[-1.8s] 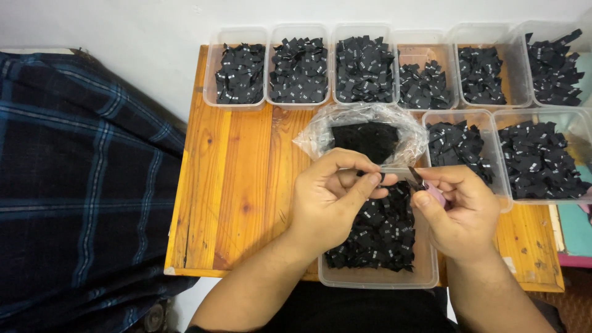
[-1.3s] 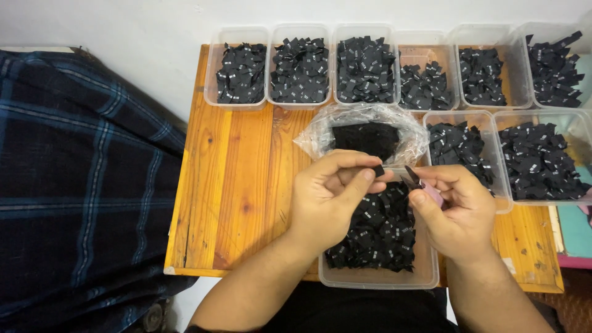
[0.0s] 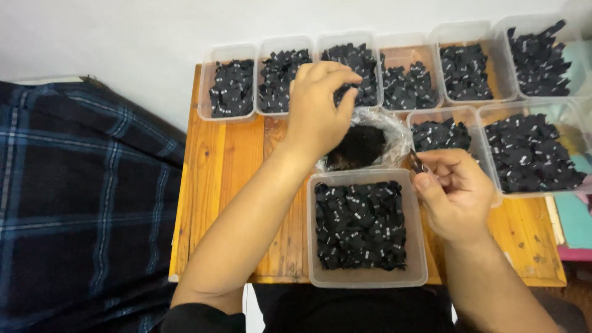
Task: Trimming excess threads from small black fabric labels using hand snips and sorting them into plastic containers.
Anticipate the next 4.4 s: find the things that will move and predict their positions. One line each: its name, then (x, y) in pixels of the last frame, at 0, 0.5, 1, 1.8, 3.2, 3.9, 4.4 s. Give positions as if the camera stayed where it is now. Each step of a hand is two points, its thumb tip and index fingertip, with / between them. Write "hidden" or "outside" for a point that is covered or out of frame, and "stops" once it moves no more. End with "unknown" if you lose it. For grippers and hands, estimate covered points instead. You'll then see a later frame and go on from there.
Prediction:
pink-handled thread snips: (423, 168) (420, 165) (422, 166) (403, 134) (395, 137) (400, 147) (399, 151)
small black fabric label: hidden hidden hidden (367, 140) (356, 128) (359, 135) (361, 144)
left hand: (359, 92)/(364, 85) (328, 198)/(336, 203) (325, 197)/(340, 199) (359, 146)/(362, 139) (340, 129)/(347, 126) (355, 140)/(351, 132) (359, 146)/(359, 138)
right hand: (419, 172)/(423, 158) (413, 170)/(417, 156) (413, 170)/(418, 156) (379, 140)/(377, 146) (376, 132)/(376, 130) (376, 142)/(376, 134) (374, 144)/(374, 142)

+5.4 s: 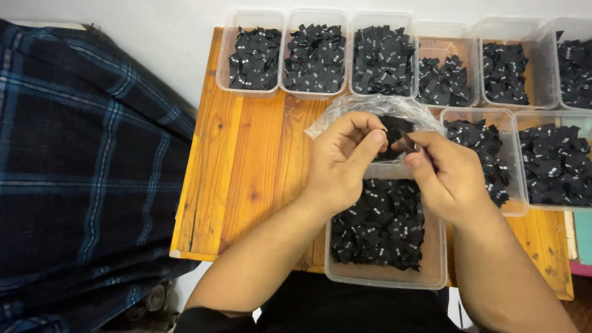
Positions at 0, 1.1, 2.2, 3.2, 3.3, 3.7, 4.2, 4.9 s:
small black fabric label: (388, 135) (393, 140) (395, 142) stops
left hand: (380, 134)/(383, 135) (386, 143)/(391, 140) (387, 144)/(392, 142) (389, 144)/(392, 142) (390, 144)/(394, 144) stops

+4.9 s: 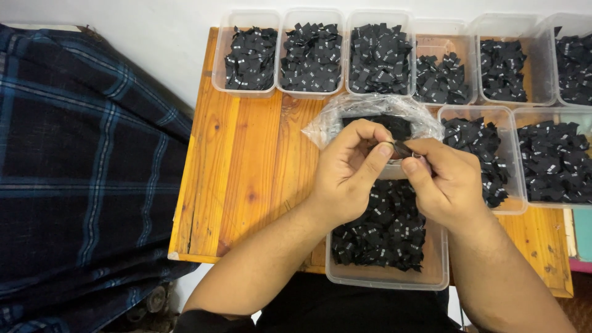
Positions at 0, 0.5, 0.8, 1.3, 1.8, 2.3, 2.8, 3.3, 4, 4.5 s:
pink-handled thread snips: (416, 155) (420, 156) (434, 155) (451, 153) (462, 147) (464, 147) (468, 141) (482, 137) (472, 137) (468, 140)
small black fabric label: (394, 143) (398, 146) (404, 145) (409, 149) (412, 145) (415, 144) (400, 130) hidden hidden hidden
left hand: (386, 146)/(390, 147) (388, 147)/(391, 146) (400, 154)/(400, 140) (392, 148)/(404, 138) (389, 148)/(400, 139) (393, 150)/(403, 140) (387, 138)/(387, 120) (369, 70)/(375, 56) (374, 182)/(367, 187) (358, 180)/(355, 186)
right hand: (409, 159)/(403, 151) (413, 155)/(407, 149) (420, 165)/(416, 142) (421, 143)/(422, 149) (433, 136)/(433, 148) (433, 136)/(435, 147) (449, 135)/(445, 133) (459, 133)/(454, 134) (446, 122)/(446, 125) (441, 126)/(439, 128)

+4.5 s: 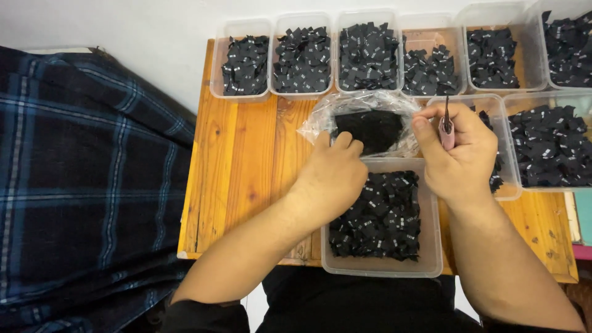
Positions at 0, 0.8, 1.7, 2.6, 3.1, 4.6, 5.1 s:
pink-handled thread snips: (447, 129) (427, 153) (425, 147) (417, 151) (396, 155) stops
small black fabric label: hidden (387, 150) (382, 146) (382, 147) (362, 144) stops
left hand: (350, 174)/(348, 180) (381, 154)/(388, 151) (374, 151)/(377, 148) (374, 151)/(374, 145) (356, 140)/(357, 136) (366, 147)/(364, 140) (367, 148)/(363, 141)
right hand: (420, 116)/(420, 119) (394, 156)/(395, 143) (393, 147)/(394, 138) (388, 150)/(391, 143) (389, 150)/(379, 149) stops

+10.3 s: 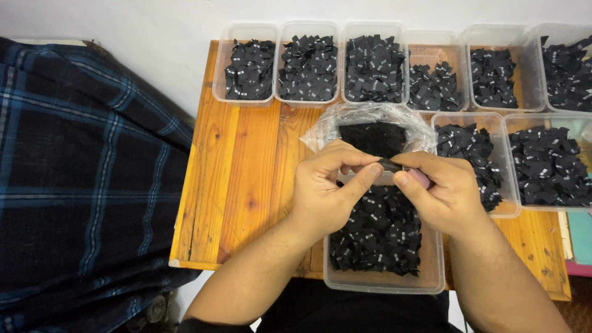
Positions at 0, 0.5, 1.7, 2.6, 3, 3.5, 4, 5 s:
pink-handled thread snips: (410, 172) (410, 173) (406, 166) (410, 164) (407, 166) (408, 166) (406, 165) (418, 149)
small black fabric label: (383, 163) (383, 164) (381, 156) (380, 154) (382, 157) (383, 157) (376, 151) (376, 148)
left hand: (381, 166)/(379, 162) (379, 168)/(380, 164) (376, 158)/(376, 155) (375, 157)/(375, 154) (377, 160)/(377, 156) (379, 159)/(377, 156) (368, 147)/(372, 142) (374, 153)/(372, 140)
right hand: (396, 168)/(388, 165) (395, 169)/(388, 168) (394, 161)/(388, 161) (400, 161)/(392, 162) (398, 162)/(391, 162) (402, 158)/(393, 161) (396, 161)/(388, 161) (410, 148)/(402, 143)

